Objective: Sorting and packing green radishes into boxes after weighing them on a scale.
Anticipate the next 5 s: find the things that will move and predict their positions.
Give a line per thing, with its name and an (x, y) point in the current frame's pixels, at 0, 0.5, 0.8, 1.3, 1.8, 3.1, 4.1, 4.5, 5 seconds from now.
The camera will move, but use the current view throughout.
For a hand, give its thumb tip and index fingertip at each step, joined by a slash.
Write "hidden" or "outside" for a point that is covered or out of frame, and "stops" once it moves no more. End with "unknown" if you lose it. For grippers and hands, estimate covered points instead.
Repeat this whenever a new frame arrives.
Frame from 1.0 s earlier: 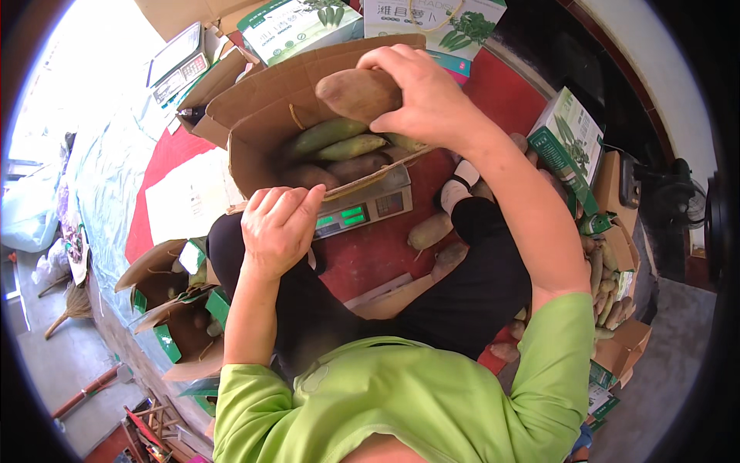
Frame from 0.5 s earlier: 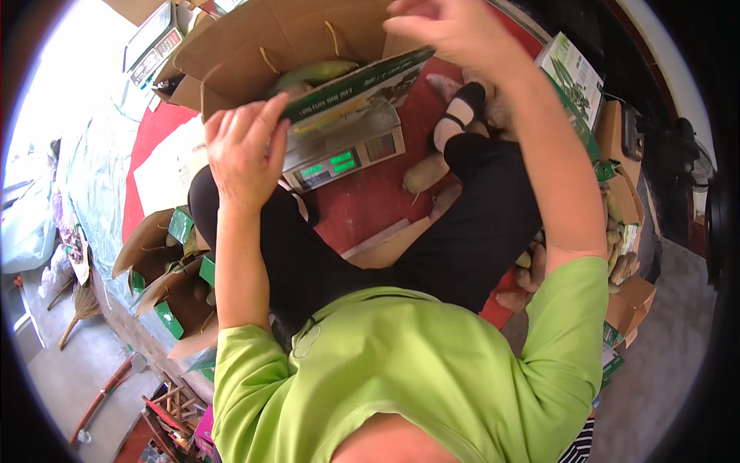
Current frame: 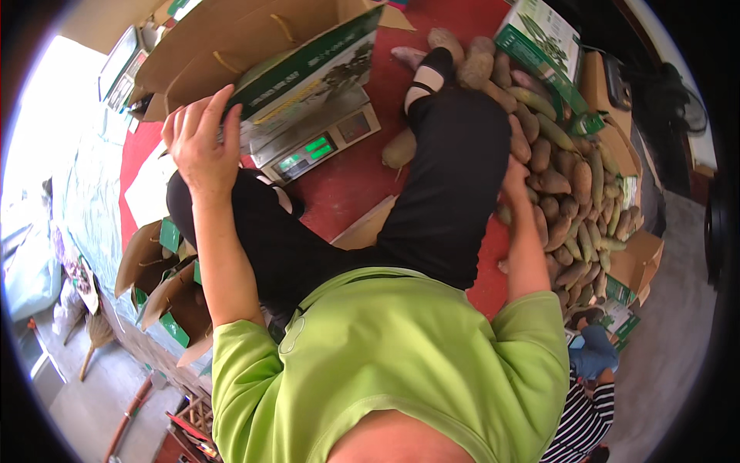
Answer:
large green and white cardboard box: (272, 75) (282, 67) (287, 61) (265, 58) (265, 58) (271, 71) (271, 71) (271, 71) (256, 63)
slender green radish: hidden (524, 191) (524, 191) (524, 191) (524, 191) (524, 191) (516, 185) (539, 85) outside
left hand: (238, 105)/(233, 87) (223, 106)/(220, 89) (220, 104)/(217, 90) (208, 102)/(204, 90) (206, 104)/(202, 91) (191, 112)/(174, 98) (190, 111)/(187, 102) (186, 118)/(186, 117) (204, 124)/(201, 126)
right hand: (494, 162)/(494, 153) (441, 236)/(443, 232) (441, 235)/(442, 232) (469, 266)/(468, 263) (451, 262)/(451, 262) (500, 181)/(506, 180) (513, 200)/(513, 192) (548, 132)/(544, 121) outside

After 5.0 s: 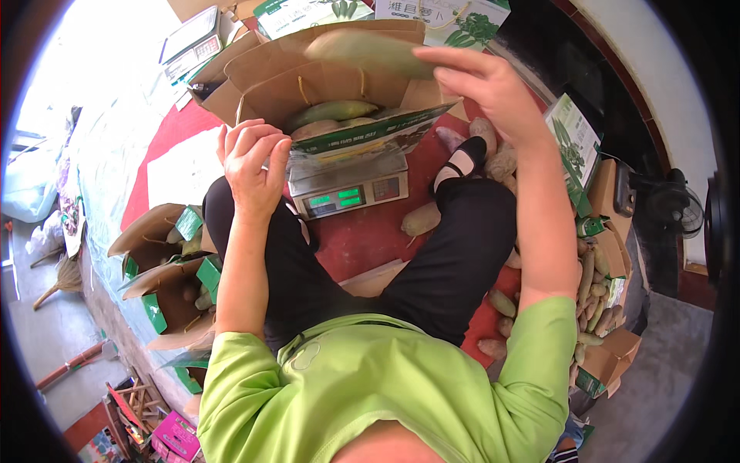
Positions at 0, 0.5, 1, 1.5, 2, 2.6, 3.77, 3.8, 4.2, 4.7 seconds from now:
slender green radish: (368, 52) (303, 112) stops
open green carton with radishes: (179, 297) (179, 297) (179, 297) (185, 307) (190, 301) (191, 297) (214, 332) stops
open green carton with radishes: (162, 243) (162, 243) (162, 243) (162, 243) (162, 243) (162, 243) (168, 249) (168, 244) (180, 267) (184, 275)
left hand: (289, 141)/(284, 141) (288, 135)/(285, 132) (299, 136)/(293, 130) (179, 277)/(176, 271) (190, 339)/(196, 324) (200, 343)/(204, 337) (172, 266)/(175, 261) (171, 267)/(175, 263) (180, 301)/(181, 294) (189, 266)/(189, 254)
right hand: (448, 80)/(429, 65) (481, 87)/(477, 78) (484, 95)/(481, 86) (480, 97)/(475, 88) (476, 101)/(471, 93) (468, 105)/(462, 97) (473, 116)/(469, 107) (473, 117)/(469, 108) (466, 114)/(461, 106) (462, 106)/(460, 105)

